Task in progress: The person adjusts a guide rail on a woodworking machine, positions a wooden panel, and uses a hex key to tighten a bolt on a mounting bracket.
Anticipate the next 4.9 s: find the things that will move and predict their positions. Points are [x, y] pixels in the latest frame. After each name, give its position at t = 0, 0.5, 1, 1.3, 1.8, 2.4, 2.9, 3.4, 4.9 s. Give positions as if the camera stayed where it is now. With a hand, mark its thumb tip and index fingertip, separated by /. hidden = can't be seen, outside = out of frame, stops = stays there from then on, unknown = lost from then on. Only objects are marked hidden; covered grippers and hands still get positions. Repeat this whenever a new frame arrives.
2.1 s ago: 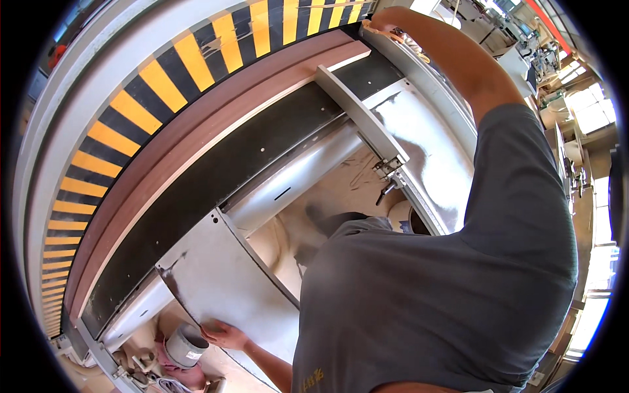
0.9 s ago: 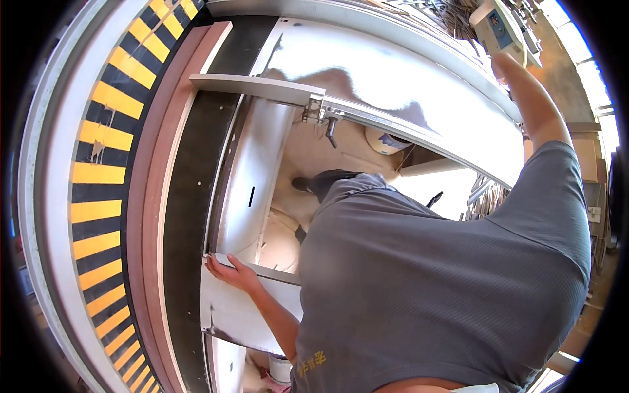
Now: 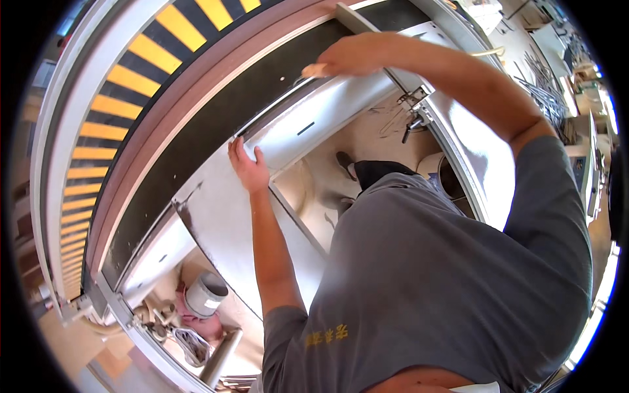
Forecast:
orange air blow gun with hose: [313, 71] [290, 98] [374, 46] [346, 62] [404, 30] [503, 80] [502, 75] [501, 69] hidden
grey metal stop bar with clamp bracket: [385, 61] [385, 61] [385, 61] [385, 61] [385, 61] [385, 61] [388, 53] [398, 63] [387, 49]
left hand: [256, 148]/[242, 138] [249, 150]/[236, 141] [251, 149]/[237, 139] [251, 149]/[240, 138] [246, 155]/[235, 145] [266, 154]/[250, 147] [371, 46]/[367, 59] [376, 38]/[377, 54] [307, 233]/[275, 237]
right hand: [313, 73]/[337, 73] [291, 99]/[308, 95] [368, 47]/[387, 47] [351, 61]/[360, 64] [428, 35]/[422, 31] [510, 80]/[509, 76] [417, 143]/[412, 156] [383, 126]/[378, 146] [399, 113]/[398, 129]

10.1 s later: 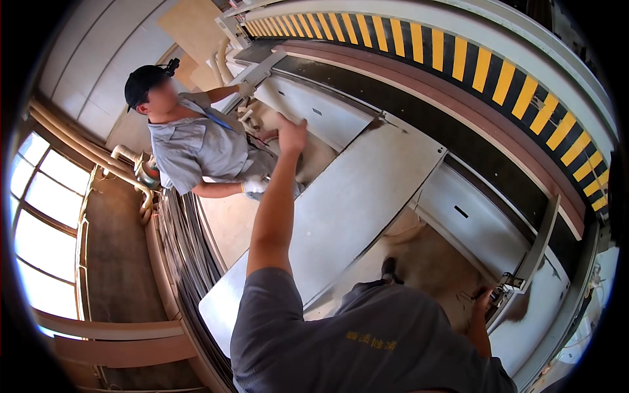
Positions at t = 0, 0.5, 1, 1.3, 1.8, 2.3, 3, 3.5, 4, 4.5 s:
left hand: [305, 123]/[277, 114] [360, 187]/[343, 162] [376, 206]/[371, 194] [378, 207]/[373, 197] [379, 206]/[373, 199] [388, 209]/[376, 189] [336, 237]/[338, 218] [439, 254]/[449, 234] [535, 234]/[527, 237] [537, 243]/[528, 250]
right hand: [493, 284]/[479, 292] [492, 283]/[478, 290] [491, 281]/[479, 288] [491, 280]/[479, 288] [493, 280]/[479, 288] [494, 278]/[481, 286] [440, 318]/[443, 317] [477, 280]/[472, 281] [468, 273]/[454, 276] [469, 298]/[462, 301]

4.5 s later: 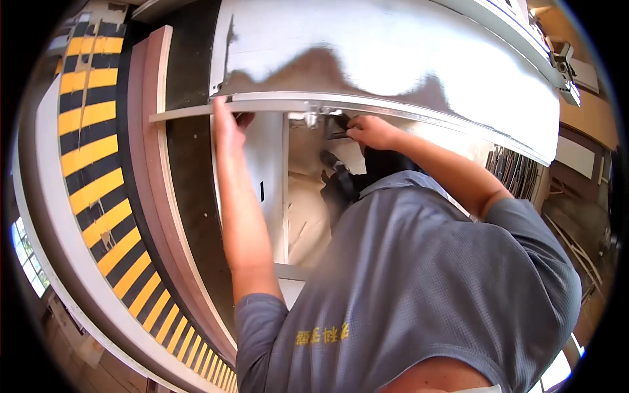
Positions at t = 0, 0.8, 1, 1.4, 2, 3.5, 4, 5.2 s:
grey metal stop bar with clamp bracket: [236, 107] [307, 159] [306, 158] [324, 151] stops
hex key set in teal holder: [421, 323] [421, 323] [421, 323] [421, 323] [432, 315] [509, 309] [467, 359] outside
left hand: [226, 89]/[242, 89] [300, 149]/[307, 141] [314, 138]/[309, 135] [359, 277]/[346, 291] [432, 293]/[429, 299] [507, 303]/[506, 299] [466, 347]/[462, 346] [362, 384]/[357, 382]
right hand: [351, 133]/[356, 133] [415, 137]/[413, 137] [421, 133]/[416, 134] [397, 135]/[402, 141] [423, 267]/[422, 263] [478, 285]/[470, 295] [458, 347]/[454, 354] [355, 392]/outside

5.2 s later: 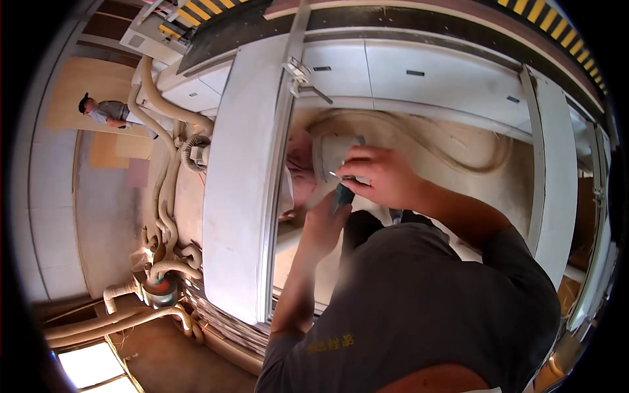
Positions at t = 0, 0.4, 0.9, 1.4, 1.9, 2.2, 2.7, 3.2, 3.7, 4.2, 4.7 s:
grey metal stop bar with clamp bracket: [298, 34] [298, 34] [298, 34] [298, 34] [298, 34] [298, 34] [298, 34] [298, 34] [307, 38] [304, 42] [281, 42]
hex key set in teal holder: [345, 192] [309, 132] [260, 92] [290, 83] [350, 137] [351, 147] [349, 142] [288, 134] [256, 154] [262, 173] [253, 131]
left hand: [347, 208]/[343, 193] [310, 147]/[312, 152] [270, 102]/[276, 111] [303, 102]/[301, 111] [345, 148]/[342, 158] [349, 154]/[345, 164] [344, 153]/[341, 160] [302, 140]/[296, 139] [265, 148]/[263, 151] [268, 161]/[266, 164] [259, 132]/[258, 132]
right hand: [350, 181]/[345, 170] [309, 117]/[311, 113] [280, 68]/[277, 64] [292, 83]/[288, 83] [350, 128]/[348, 126] [353, 138]/[353, 132] [351, 133]/[350, 124] [318, 72]/[315, 58] [303, 52]/[312, 46] [304, 51]/[310, 49] [288, 52]/[285, 37]

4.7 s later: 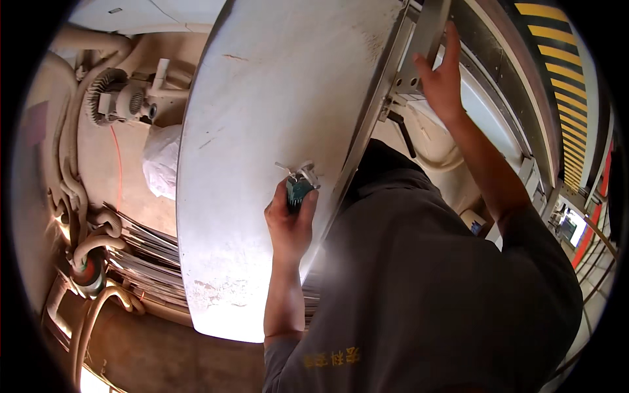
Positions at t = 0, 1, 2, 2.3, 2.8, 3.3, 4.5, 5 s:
grey metal stop bar with clamp bracket: [428, 34] [459, 36] [459, 36] [459, 36] [459, 36] [459, 36] [437, 24] [443, 25]
hex key set in teal holder: [299, 189] [359, 160] [366, 181] [368, 177] [295, 164] [276, 161] stops
large silver hex key: hidden hidden hidden hidden [455, 47] [361, 67] [388, 90] [379, 90]
left hand: [310, 191]/[302, 183] [362, 168]/[360, 166] [371, 184]/[368, 180] [375, 181]/[367, 178] [300, 161]/[289, 177] [366, 72]/[379, 78] [388, 89]/[384, 90] [380, 88]/[381, 94]
right hand: [416, 55]/[434, 28] [420, 155]/[414, 106] [416, 174]/[426, 172] [409, 176]/[409, 170] [485, 14]/outside [399, 56]/[396, 19] [428, 28]/[415, 22] [424, 30]/[412, 23]

